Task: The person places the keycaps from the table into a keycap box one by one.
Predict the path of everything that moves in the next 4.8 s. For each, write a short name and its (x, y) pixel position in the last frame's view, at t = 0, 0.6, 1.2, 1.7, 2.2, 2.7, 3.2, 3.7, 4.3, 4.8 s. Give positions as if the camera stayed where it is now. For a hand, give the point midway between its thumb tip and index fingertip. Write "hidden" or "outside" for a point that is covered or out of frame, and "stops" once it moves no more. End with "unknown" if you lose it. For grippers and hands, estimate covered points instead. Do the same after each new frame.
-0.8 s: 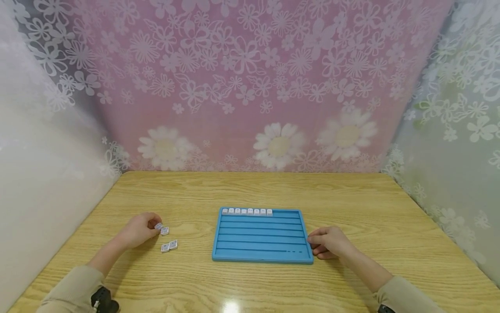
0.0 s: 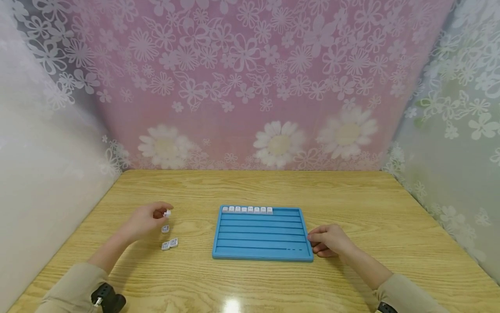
white keycap: (167, 214) (189, 212) (206, 212) (221, 208) (235, 205) (250, 208) (263, 207) (272, 206) (279, 205) (280, 211)
left hand: (177, 213) (199, 213) (217, 214) (231, 209) (246, 207) (258, 209) (271, 209) (278, 207) (286, 206) (287, 211)

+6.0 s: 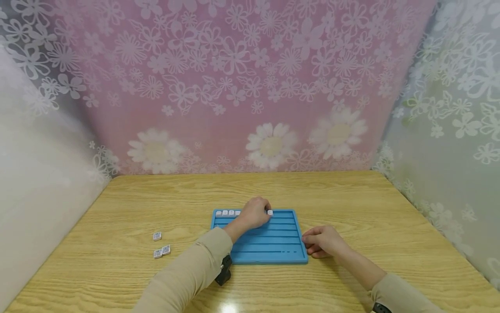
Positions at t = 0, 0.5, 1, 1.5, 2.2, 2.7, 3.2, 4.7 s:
white keycap: (157, 236) (157, 236) (157, 236) (157, 236) (157, 236) (157, 236) (157, 236) (163, 227)
left hand: (276, 213) (275, 212) (275, 212) (275, 209) (238, 202) (195, 208) (168, 222) (174, 226)

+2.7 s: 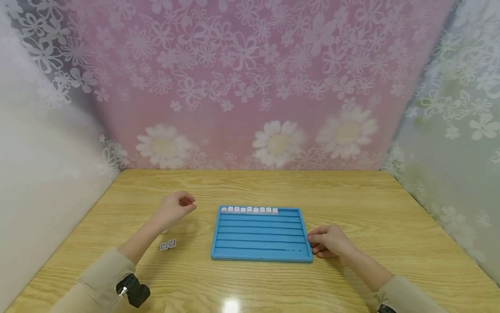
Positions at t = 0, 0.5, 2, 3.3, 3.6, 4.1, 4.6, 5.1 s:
white keycap: (164, 230) (164, 230) (169, 222) (203, 216) (207, 216) (211, 213) (215, 211) (217, 210)
left hand: (201, 204) (174, 217) (180, 221) (213, 215) (216, 216) (222, 212) (223, 212) (226, 208)

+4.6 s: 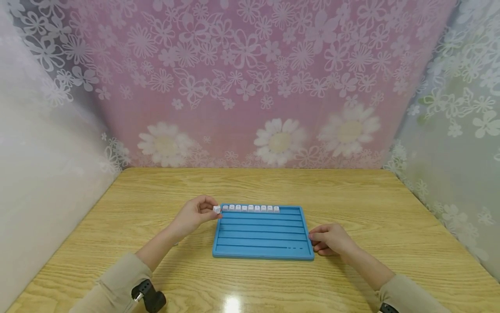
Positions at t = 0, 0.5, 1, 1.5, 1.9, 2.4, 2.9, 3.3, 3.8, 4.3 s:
white keycap: (216, 210) (219, 208) (220, 207) (227, 206) (238, 207) (250, 211) (265, 211) (272, 212) (281, 207) (287, 204)
left hand: (224, 210) (228, 207) (227, 207) (235, 207) (245, 209) (258, 211) (272, 212) (279, 212) (288, 208) (294, 205)

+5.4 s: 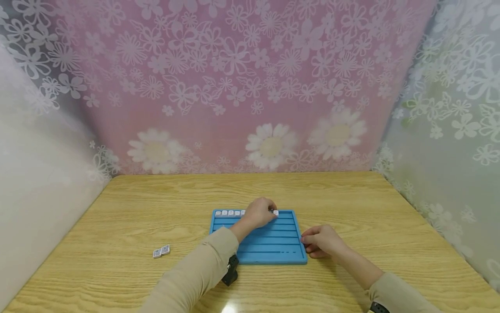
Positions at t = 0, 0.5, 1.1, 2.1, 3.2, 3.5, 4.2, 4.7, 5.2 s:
white keycap: (165, 250) (165, 250) (165, 250) (165, 250) (165, 250) (165, 250) (165, 248) (166, 246) (178, 230)
left hand: (282, 213) (281, 213) (281, 213) (275, 204) (198, 209) (185, 225) (176, 250) (177, 246) (189, 227)

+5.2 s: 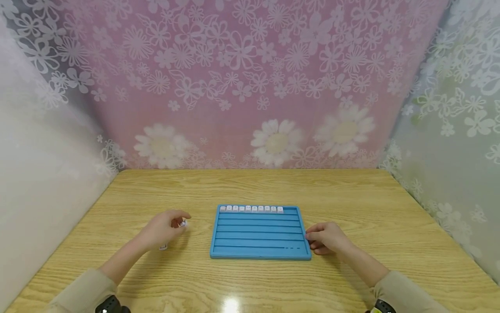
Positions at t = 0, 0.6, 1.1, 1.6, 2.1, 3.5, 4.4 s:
white keycap: (184, 224) (198, 220) (206, 219) (217, 211) (234, 206) (276, 209) (288, 208)
left hand: (195, 222) (208, 221) (215, 220) (227, 212) (245, 206) (284, 209) (294, 208)

